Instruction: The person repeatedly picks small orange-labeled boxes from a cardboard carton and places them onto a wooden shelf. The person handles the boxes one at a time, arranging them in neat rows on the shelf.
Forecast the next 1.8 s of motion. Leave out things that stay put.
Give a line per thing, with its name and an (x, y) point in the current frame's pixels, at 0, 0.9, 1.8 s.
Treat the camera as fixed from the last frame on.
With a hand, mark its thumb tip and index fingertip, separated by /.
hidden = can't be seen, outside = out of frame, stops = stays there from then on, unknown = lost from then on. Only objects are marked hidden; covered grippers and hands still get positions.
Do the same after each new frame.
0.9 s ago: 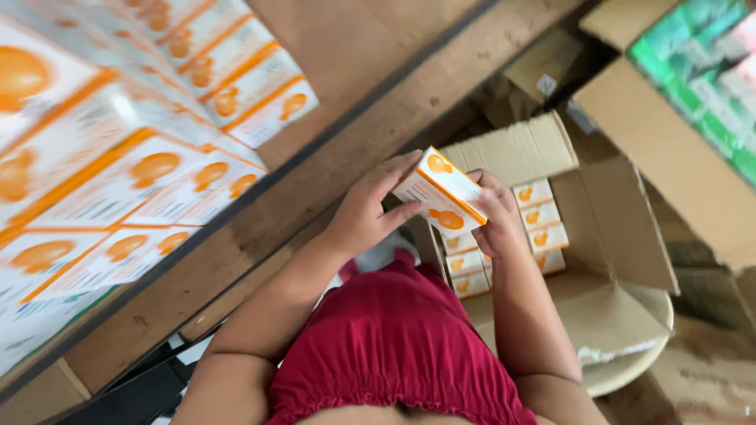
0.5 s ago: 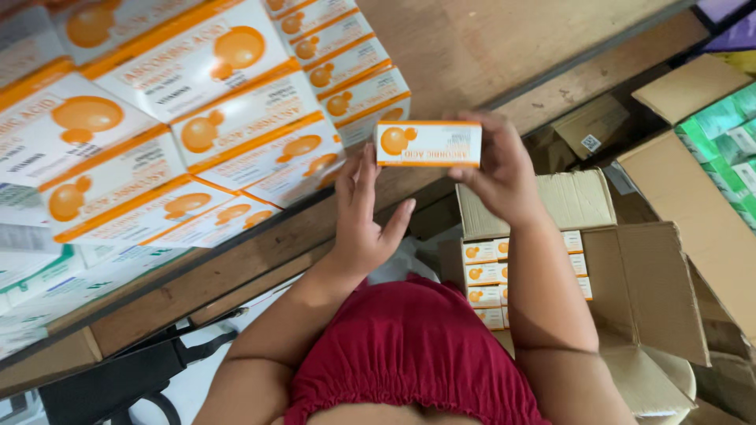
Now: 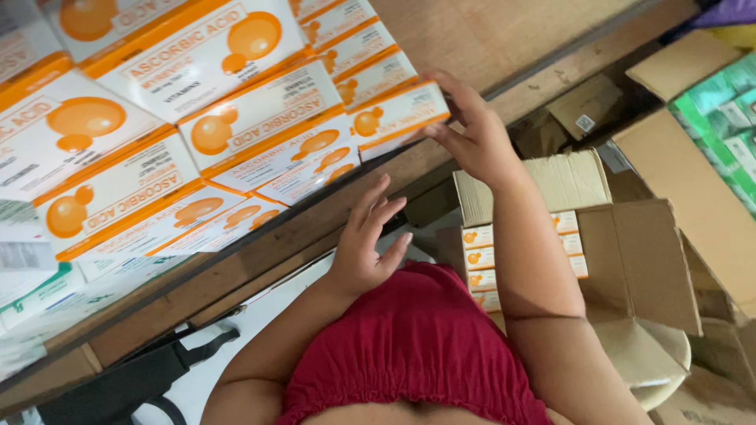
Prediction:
left hand: (408, 235)/(403, 199) (468, 257)/(476, 244) (543, 257)/(533, 239)
right hand: (422, 130)/(429, 75) (545, 220)/(573, 199) (596, 349)/(600, 338)

